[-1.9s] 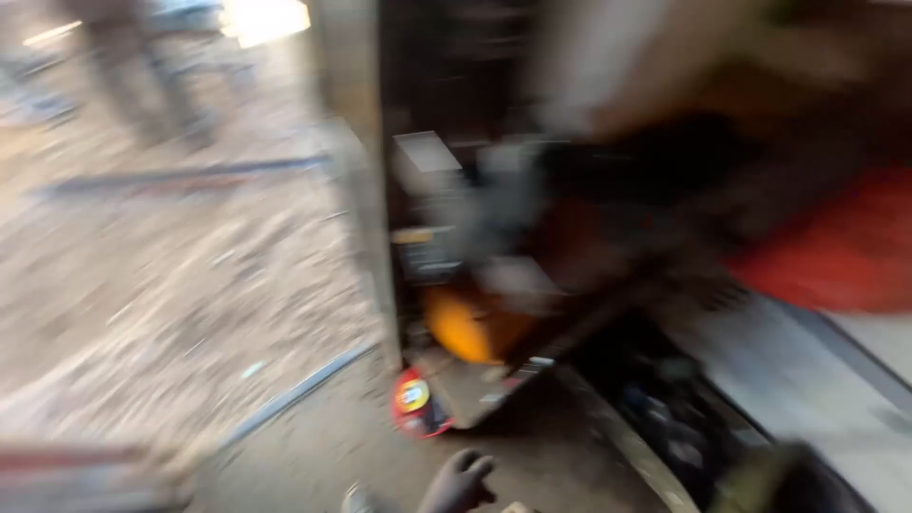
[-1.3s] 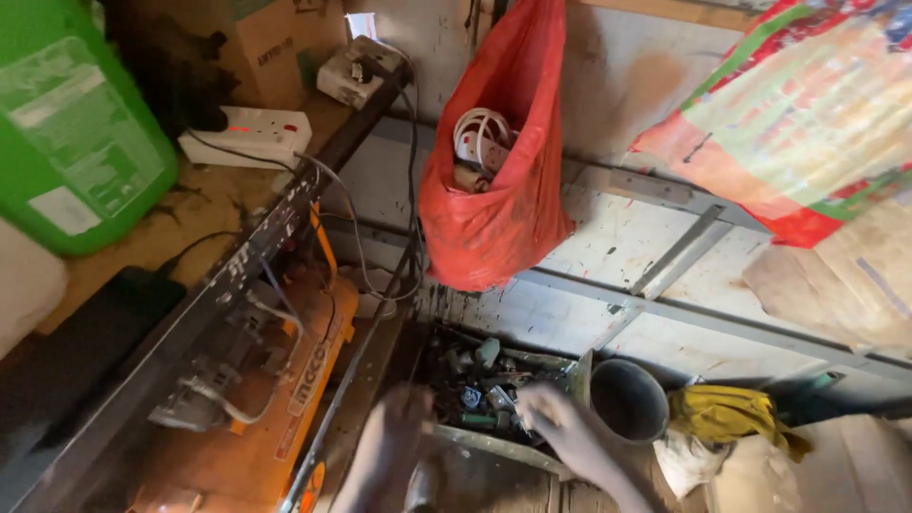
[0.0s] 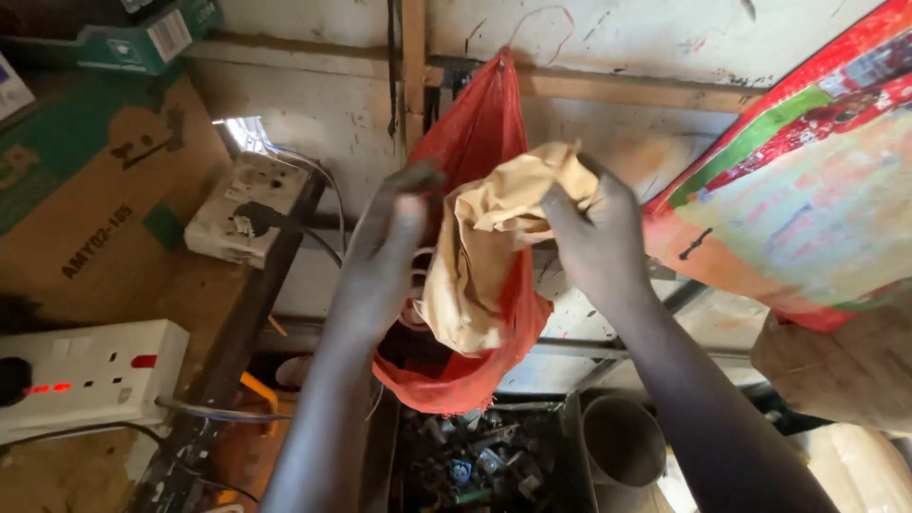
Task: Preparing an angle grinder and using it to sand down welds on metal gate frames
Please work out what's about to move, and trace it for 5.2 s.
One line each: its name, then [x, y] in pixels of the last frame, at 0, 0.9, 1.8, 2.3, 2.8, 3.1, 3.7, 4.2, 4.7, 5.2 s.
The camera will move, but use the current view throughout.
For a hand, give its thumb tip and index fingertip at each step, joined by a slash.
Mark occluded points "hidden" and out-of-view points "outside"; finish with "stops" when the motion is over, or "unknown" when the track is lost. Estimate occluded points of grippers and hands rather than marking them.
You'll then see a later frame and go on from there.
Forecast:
crumpled brown paper bag: [492, 242] [459, 274] [462, 283] [535, 318] [453, 215] [421, 228] [445, 324] [455, 300] hidden hidden
reddish flap sanding disc: hidden hidden hidden hidden hidden [479, 233] [522, 289] outside outside hidden
left hand: [420, 211]/[434, 172] [429, 302]/[417, 272] [520, 333]/[509, 298] [416, 296]/[402, 279] [350, 259]/[352, 216] [417, 259]/[410, 232] [459, 362]/[418, 320] outside unknown
right hand: [542, 187]/[537, 180] [531, 248]/[530, 254] [507, 239]/[502, 235] [557, 265]/[556, 256] unknown

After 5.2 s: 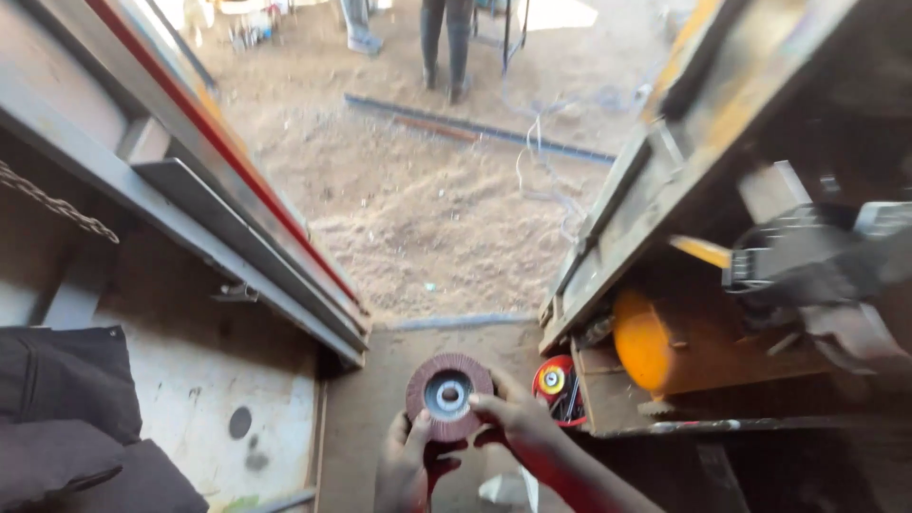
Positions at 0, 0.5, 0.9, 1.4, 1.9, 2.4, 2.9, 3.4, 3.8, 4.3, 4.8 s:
reddish flap sanding disc: [449, 395] [419, 181] [462, 89] outside outside outside outside outside outside outside outside
left hand: [426, 412]/[438, 406] [404, 213]/[410, 216] [449, 118]/[446, 118] outside/[541, 7] outside outside outside outside outside outside outside
right hand: [469, 398]/[459, 373] [438, 194]/[441, 183] [470, 104]/[481, 100] [548, 22]/[562, 25] outside outside outside outside outside outside outside

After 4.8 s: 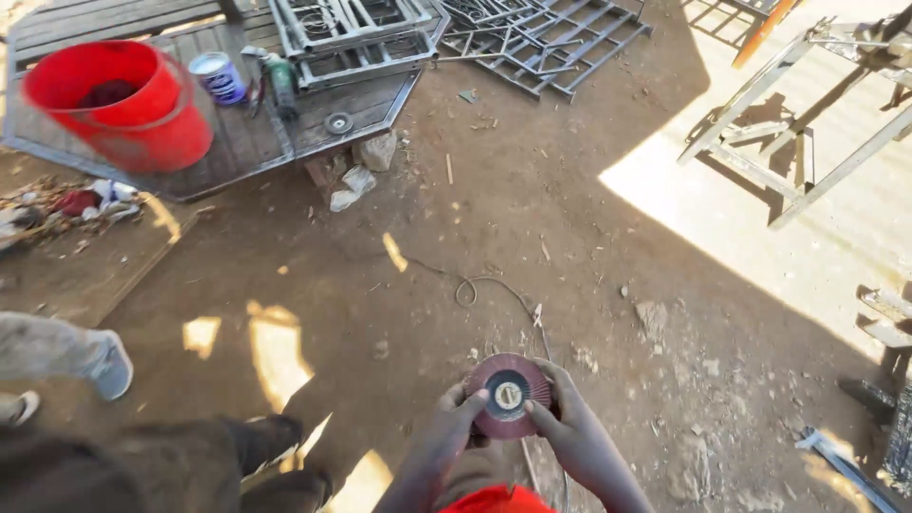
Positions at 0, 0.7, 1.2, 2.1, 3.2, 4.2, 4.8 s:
reddish flap sanding disc: [507, 395] [523, 159] [460, 111] [369, 28] stops
green and black angle grinder: [281, 86] [281, 86] [281, 86] [281, 86] [358, 70] [376, 76] [374, 54]
round wire cup brush: hidden hidden hidden hidden [317, 44] outside outside
left hand: [486, 393]/[492, 391] [513, 126]/[514, 135] [461, 79]/[462, 90] [316, 32]/[314, 38] [311, 0]/[318, 17] outside outside
right hand: [527, 405]/[531, 366] [551, 114]/[538, 108] [489, 41]/[478, 40] outside outside/[328, 18] outside outside

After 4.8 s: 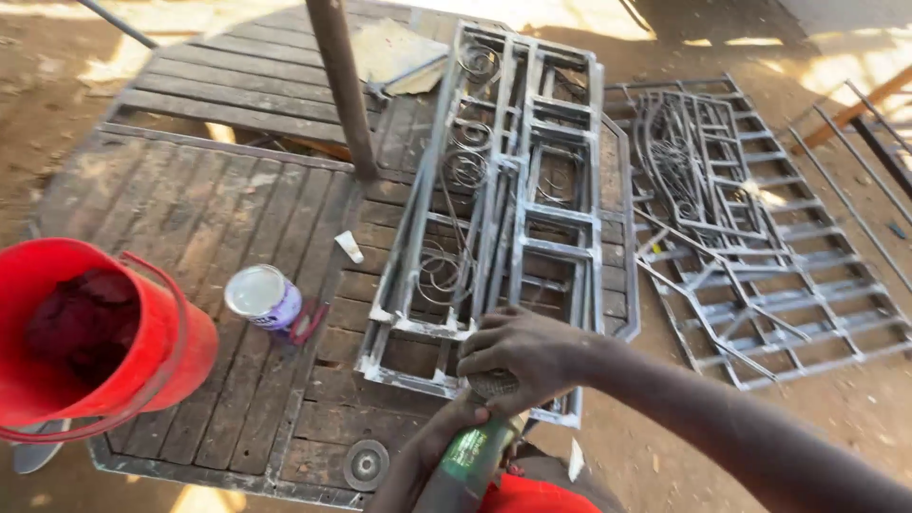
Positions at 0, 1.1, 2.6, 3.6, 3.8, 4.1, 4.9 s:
reddish flap sanding disc: [511, 341] [511, 341] [511, 341] [479, 342] [447, 359] [449, 342] [461, 345]
green and black angle grinder: [467, 456] [461, 423] [427, 461] [430, 458] [435, 460] [441, 439] [445, 438]
round wire cup brush: [494, 382] [482, 322] [352, 303] stops
left hand: [492, 421]/[515, 395] [476, 374]/[468, 341] [422, 403]/[412, 380] [436, 402]/[429, 379] [444, 400]/[434, 373] [449, 379]/[440, 354] [461, 380]/[450, 355]
right hand: [489, 413]/[459, 377] [475, 341]/[489, 306] [410, 380]/[405, 359] [494, 332]/[489, 343] [458, 345]/[459, 357] [455, 326]/[454, 338] [475, 330]/[481, 324]

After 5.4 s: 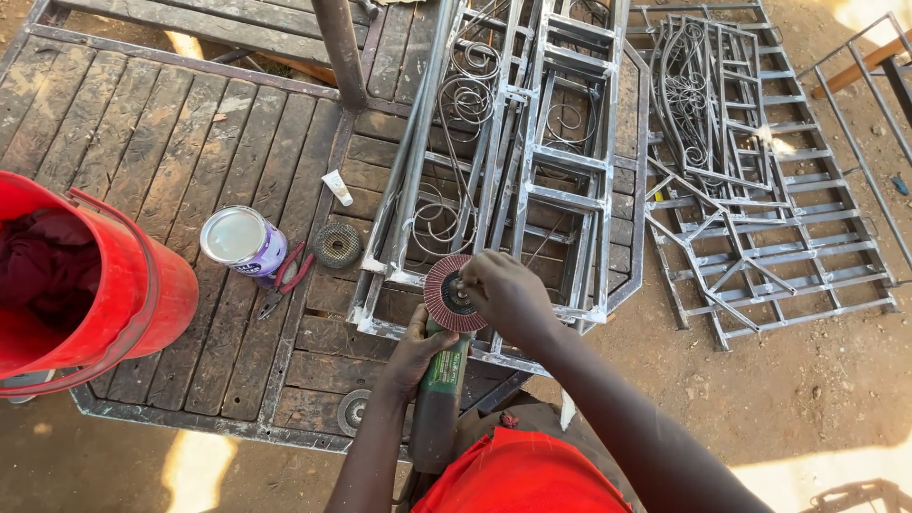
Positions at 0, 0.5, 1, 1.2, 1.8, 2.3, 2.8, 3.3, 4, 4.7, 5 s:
reddish flap sanding disc: [457, 292] [465, 293] [474, 298] [478, 302] [477, 303] [484, 301] [537, 319] [643, 361] [903, 474] outside [873, 273]
green and black angle grinder: [440, 380] [442, 381] [447, 385] [450, 386] [446, 388] [451, 387] [488, 400] [560, 424] [776, 503] [791, 378] [785, 342]
small metal lock nut: [460, 291] [466, 292] [474, 298] [479, 302] [478, 303] [485, 300] [530, 317] [616, 353] [836, 440] [845, 324] [811, 271]
left hand: [466, 336]/[455, 309] [471, 338]/[458, 310] [480, 345]/[467, 313] [479, 348]/[467, 315] [477, 349]/[465, 315] [484, 347]/[471, 315] [521, 365]/[508, 332] [599, 394]/[584, 351] [842, 487]/[797, 434] [835, 350]/[804, 321] [816, 305]/[782, 280]
right hand: [467, 294]/[469, 283] [473, 308]/[472, 287] [488, 314]/[473, 292] [490, 314]/[471, 293] [479, 316]/[471, 294] [491, 317]/[489, 294] [530, 325]/[542, 294] [631, 383]/[641, 355] [898, 463]/[897, 422] [908, 356]/[883, 311] [860, 269]/[854, 255]

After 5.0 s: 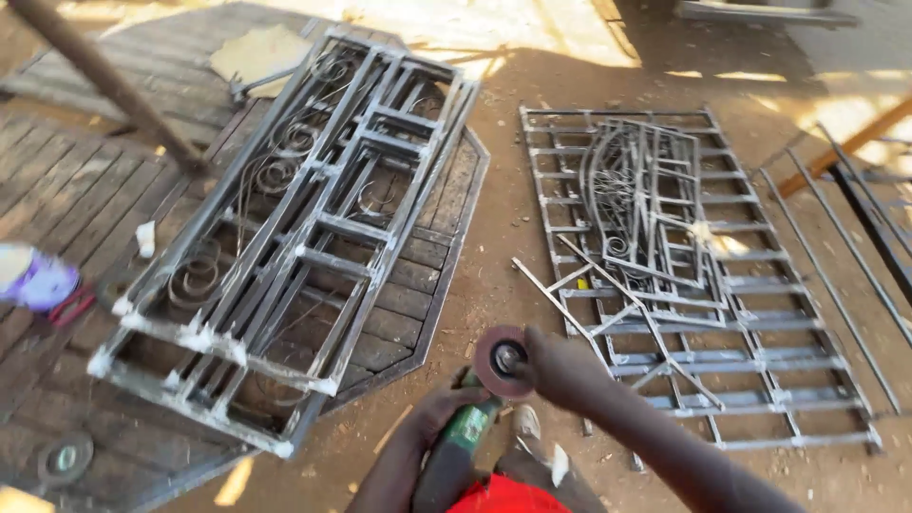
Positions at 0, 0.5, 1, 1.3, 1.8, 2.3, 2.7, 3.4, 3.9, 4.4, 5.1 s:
reddish flap sanding disc: [507, 361] [513, 304] [536, 286] [545, 273] [541, 279] [543, 273] [547, 267] [547, 260] [547, 262] [567, 273] [519, 250]
green and black angle grinder: [460, 437] [522, 389] [544, 371] [545, 358] [546, 354] [552, 355] [545, 348] [541, 344] [544, 343] [552, 346] [539, 331]
small metal lock nut: [507, 358] [515, 303] [531, 288] [529, 279] [538, 275] [546, 271] [543, 268] [538, 264] [542, 265] hidden hidden
left hand: [489, 395]/[490, 366] [531, 336]/[507, 323] [547, 318]/[518, 307] [549, 305]/[518, 296] [554, 302]/[521, 293] [563, 298]/[529, 287] [552, 298]/[522, 286] [552, 292]/[523, 284] [551, 295]/[522, 287] [561, 293]/[536, 279] [529, 273]/[510, 278]
right hand: [526, 358]/[531, 343] [540, 301]/[540, 286] [559, 283]/[532, 254] [555, 271]/[518, 258] [559, 301]/[518, 285] [541, 262]/[543, 255] [556, 275]/[536, 272] [558, 267]/[525, 238] [551, 273]/[534, 239] [568, 305]/[526, 279] [520, 274]/[486, 235]

